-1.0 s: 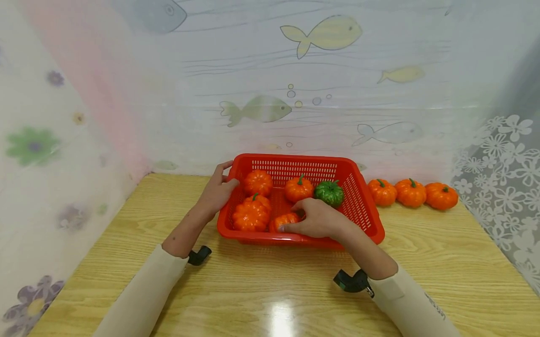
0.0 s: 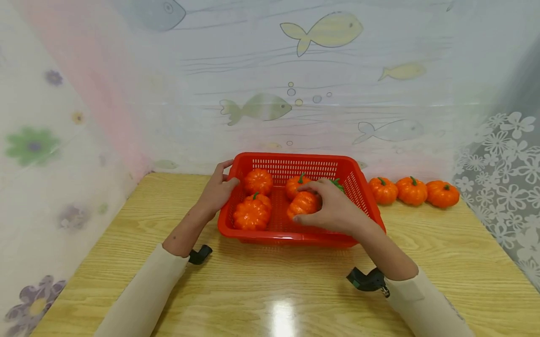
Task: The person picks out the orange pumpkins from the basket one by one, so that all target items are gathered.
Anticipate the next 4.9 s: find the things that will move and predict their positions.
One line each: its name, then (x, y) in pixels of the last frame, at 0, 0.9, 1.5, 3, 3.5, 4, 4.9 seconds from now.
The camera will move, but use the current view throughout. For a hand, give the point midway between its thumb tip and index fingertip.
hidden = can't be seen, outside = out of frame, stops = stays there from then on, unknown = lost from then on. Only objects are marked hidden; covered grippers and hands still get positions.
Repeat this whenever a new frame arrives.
orange toy pumpkin: (303, 207) (325, 204) (351, 203) (399, 204) (396, 208) (392, 214) (392, 216)
right hand: (294, 205) (318, 205) (344, 202) (393, 204) (389, 209) (387, 215) (386, 215)

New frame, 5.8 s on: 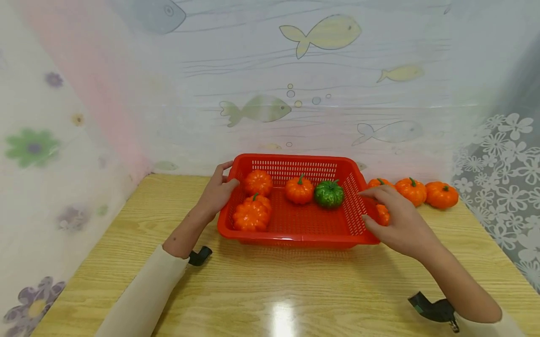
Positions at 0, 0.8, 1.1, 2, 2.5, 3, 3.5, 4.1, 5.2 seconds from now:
orange toy pumpkin: (250, 217) (250, 217) (250, 217) (250, 217) (250, 217) (251, 216) (260, 212) (276, 209) (321, 206)
right hand: (357, 208) (306, 212) (293, 211) (257, 212) (253, 216) (253, 216) (262, 211) (275, 208) (320, 204)

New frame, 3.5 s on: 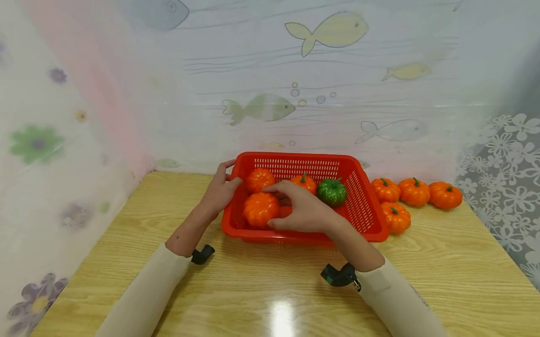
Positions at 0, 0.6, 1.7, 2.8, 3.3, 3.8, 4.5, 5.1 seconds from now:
orange toy pumpkin: (262, 210) (278, 207) (324, 204) (374, 205) (399, 202) (419, 199) (430, 207) (430, 212)
right hand: (263, 208) (277, 205) (323, 201) (375, 199) (399, 198) (416, 196) (423, 202) (419, 214)

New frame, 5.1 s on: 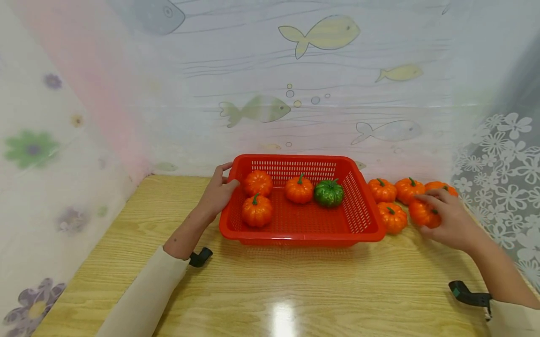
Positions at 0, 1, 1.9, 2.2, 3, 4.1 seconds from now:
right hand: (415, 213) (409, 211) (366, 203) (346, 208) (302, 211) (261, 205)

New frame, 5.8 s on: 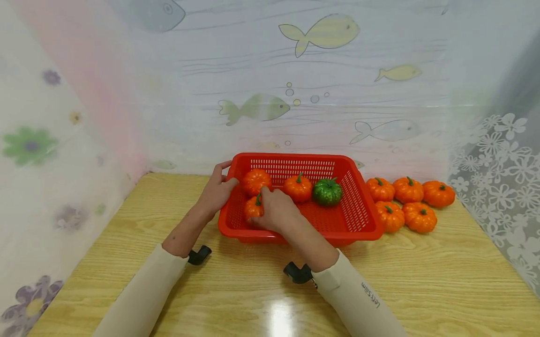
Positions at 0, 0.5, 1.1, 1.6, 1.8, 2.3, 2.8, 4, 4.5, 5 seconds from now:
orange toy pumpkin: (256, 211) (261, 212) (267, 209) (279, 208) (286, 207) (310, 202) (346, 199) (423, 199) (449, 200) (451, 208)
right hand: (253, 209) (257, 210) (262, 208) (275, 206) (284, 204) (310, 200) (348, 196) (428, 194) (451, 195) unknown

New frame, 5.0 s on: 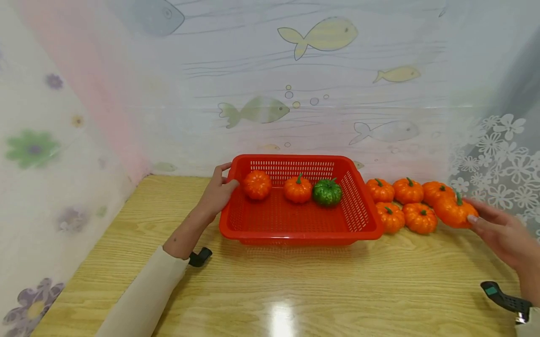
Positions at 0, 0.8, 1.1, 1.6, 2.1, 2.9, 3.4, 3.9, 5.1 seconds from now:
orange toy pumpkin: (451, 208) (454, 220) stops

